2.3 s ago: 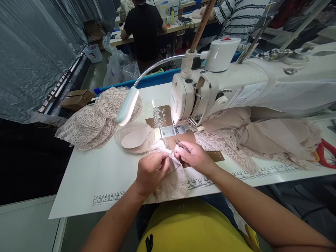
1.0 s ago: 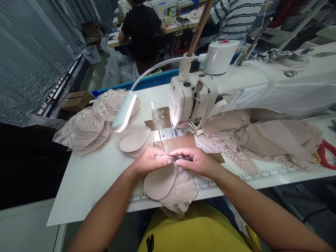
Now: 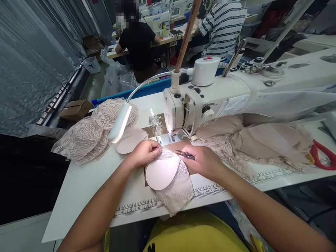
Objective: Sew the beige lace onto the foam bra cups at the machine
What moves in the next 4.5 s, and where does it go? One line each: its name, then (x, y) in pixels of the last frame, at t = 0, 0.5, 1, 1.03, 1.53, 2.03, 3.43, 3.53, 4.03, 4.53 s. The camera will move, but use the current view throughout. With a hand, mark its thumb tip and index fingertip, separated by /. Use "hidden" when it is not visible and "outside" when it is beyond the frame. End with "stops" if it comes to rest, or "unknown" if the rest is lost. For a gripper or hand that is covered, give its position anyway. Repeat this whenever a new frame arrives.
beige lace bra front with two foam cups: (156, 167) (162, 159) (157, 157) (157, 157) (157, 155) (153, 147) (176, 174) (177, 177) (179, 173) (168, 183)
small black thread snips: (185, 155) (180, 152) (178, 153) (178, 153) (178, 154) (178, 153) (204, 169) (201, 163) (194, 157) (189, 167)
left hand: (162, 150)/(160, 155) (167, 144)/(170, 144) (166, 151)/(172, 141) (166, 151)/(171, 142) (164, 148)/(173, 142) (168, 148)/(170, 143) (145, 149)/(143, 152) (147, 151)/(145, 154) (140, 147)/(141, 140) (180, 172)/(181, 171)
right hand: (180, 155)/(186, 160) (184, 154)/(176, 150) (184, 153)/(176, 148) (184, 153)/(176, 148) (184, 153)/(177, 150) (183, 153)/(174, 145) (205, 169)/(199, 173) (200, 165)/(193, 166) (191, 160)/(188, 159) (183, 168)/(183, 171)

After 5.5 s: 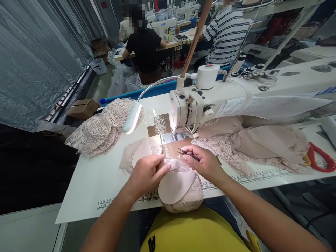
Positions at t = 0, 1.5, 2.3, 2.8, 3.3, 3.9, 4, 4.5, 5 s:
beige lace bra front with two foam cups: (165, 174) (173, 180) (173, 181) (170, 177) (173, 177) stops
small black thread snips: (190, 155) (171, 150) (170, 155) (171, 150) (172, 147) (173, 152) (172, 152) (171, 147) (173, 148)
left hand: (169, 163)/(169, 163) (164, 156)/(164, 159) (165, 158)/(163, 163) (154, 154)/(154, 157) (164, 153)/(164, 156) (165, 154)/(166, 156) (164, 155)/(165, 156) (162, 149)/(159, 158) (162, 148)/(159, 156)
right hand: (182, 158)/(179, 152) (171, 150)/(165, 148) (165, 157)/(163, 153) (164, 153)/(166, 156) (167, 149)/(164, 146) (167, 155)/(163, 151) (167, 155)/(163, 151) (169, 151)/(166, 147) (168, 151)/(165, 148)

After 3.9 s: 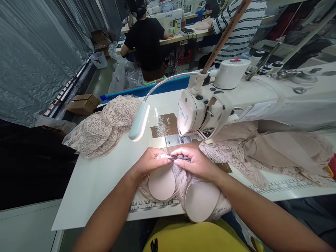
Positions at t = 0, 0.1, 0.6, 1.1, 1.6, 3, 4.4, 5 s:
beige lace bra front with two foam cups: (182, 188) (181, 188) (182, 188) (183, 187) (184, 186) (189, 177) (187, 175) (186, 175)
small black thread snips: (181, 158) (181, 158) (179, 153) (181, 153) (184, 152) (188, 155) (185, 160) (186, 157)
left hand: (172, 160)/(173, 161) (172, 161)/(172, 162) (170, 155)/(166, 164) (169, 154)/(166, 162) (166, 159)/(165, 160) (176, 156)/(181, 143) (178, 152)/(183, 146) (179, 152)/(182, 143)
right hand: (175, 161)/(170, 157) (175, 162)/(170, 157) (177, 157)/(173, 151) (176, 157)/(172, 153) (180, 156)/(181, 157) (193, 157)/(186, 150) (194, 160)/(183, 154) (188, 156)/(184, 149)

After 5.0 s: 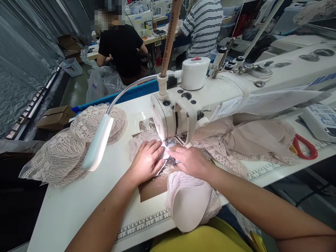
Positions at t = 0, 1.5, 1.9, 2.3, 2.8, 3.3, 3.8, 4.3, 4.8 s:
beige lace bra front with two foam cups: (174, 182) (173, 182) (174, 182) (173, 185) (171, 190) (167, 200) (166, 204) stops
small black thread snips: (172, 162) (173, 161) (173, 159) (173, 159) (175, 159) (164, 162) (157, 164) (162, 164) (159, 162)
left hand: (163, 159)/(166, 148) (167, 162)/(170, 155) (166, 161)/(168, 152) (166, 169)/(163, 158) (147, 164)/(145, 156) (148, 167)/(149, 165) (151, 170)/(150, 174) (153, 173)/(154, 175) (155, 173)/(155, 175)
right hand: (174, 161)/(169, 154) (174, 161)/(169, 153) (175, 157)/(169, 150) (178, 160)/(167, 152) (180, 160)/(166, 155) (162, 165)/(155, 159) (153, 169)/(150, 165) (155, 169)/(153, 165) (154, 165)/(154, 164)

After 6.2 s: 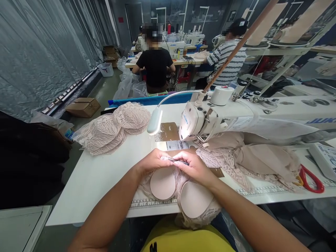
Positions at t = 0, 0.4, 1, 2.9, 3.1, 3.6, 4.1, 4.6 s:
beige lace bra front with two foam cups: (180, 190) (180, 188) (158, 175) hidden hidden hidden hidden hidden
small black thread snips: (180, 161) (201, 164) (185, 157) (270, 154) (274, 160) (253, 153) (245, 170) (172, 187)
single beige lace bra cup: hidden hidden hidden (257, 171) (257, 174) (233, 210) (162, 204) (160, 218)
single beige lace bra cup: hidden hidden hidden hidden hidden (256, 180) (147, 175) (149, 176)
left hand: (175, 164)/(173, 167) (173, 164)/(174, 163) (137, 162)/(134, 168) (252, 179)/(238, 165) (272, 169)/(251, 156) (254, 216)/(241, 217) (163, 185)/(160, 172) (173, 204)/(166, 196)
right hand: (175, 162)/(172, 162) (194, 170)/(191, 166) (178, 157)/(179, 165) (270, 155)/(265, 154) (267, 159)/(260, 160) (258, 152)/(242, 149) (248, 165)/(225, 159) (171, 191)/(163, 188)

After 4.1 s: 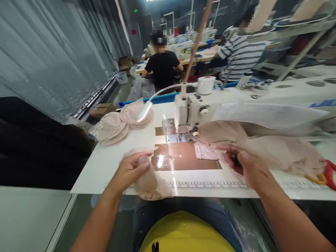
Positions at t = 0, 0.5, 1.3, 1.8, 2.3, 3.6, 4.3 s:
small black thread snips: (234, 158) (159, 169) (221, 165) stops
single beige lace bra cup: (152, 185) (152, 198) (111, 164) stops
single beige lace bra cup: (136, 156) (141, 160) (154, 164) (170, 176) hidden (164, 185) (166, 181)
left hand: (148, 164)/(150, 156) (158, 183)/(155, 178) (146, 171)/(152, 165) (154, 187)/(156, 171) (133, 179)/(132, 165) (156, 168)/(155, 177) (155, 167)/(155, 178)
right hand: (234, 151)/(215, 148) (156, 171)/(154, 171) (193, 171)/(189, 164) (174, 174)/(171, 172) unknown

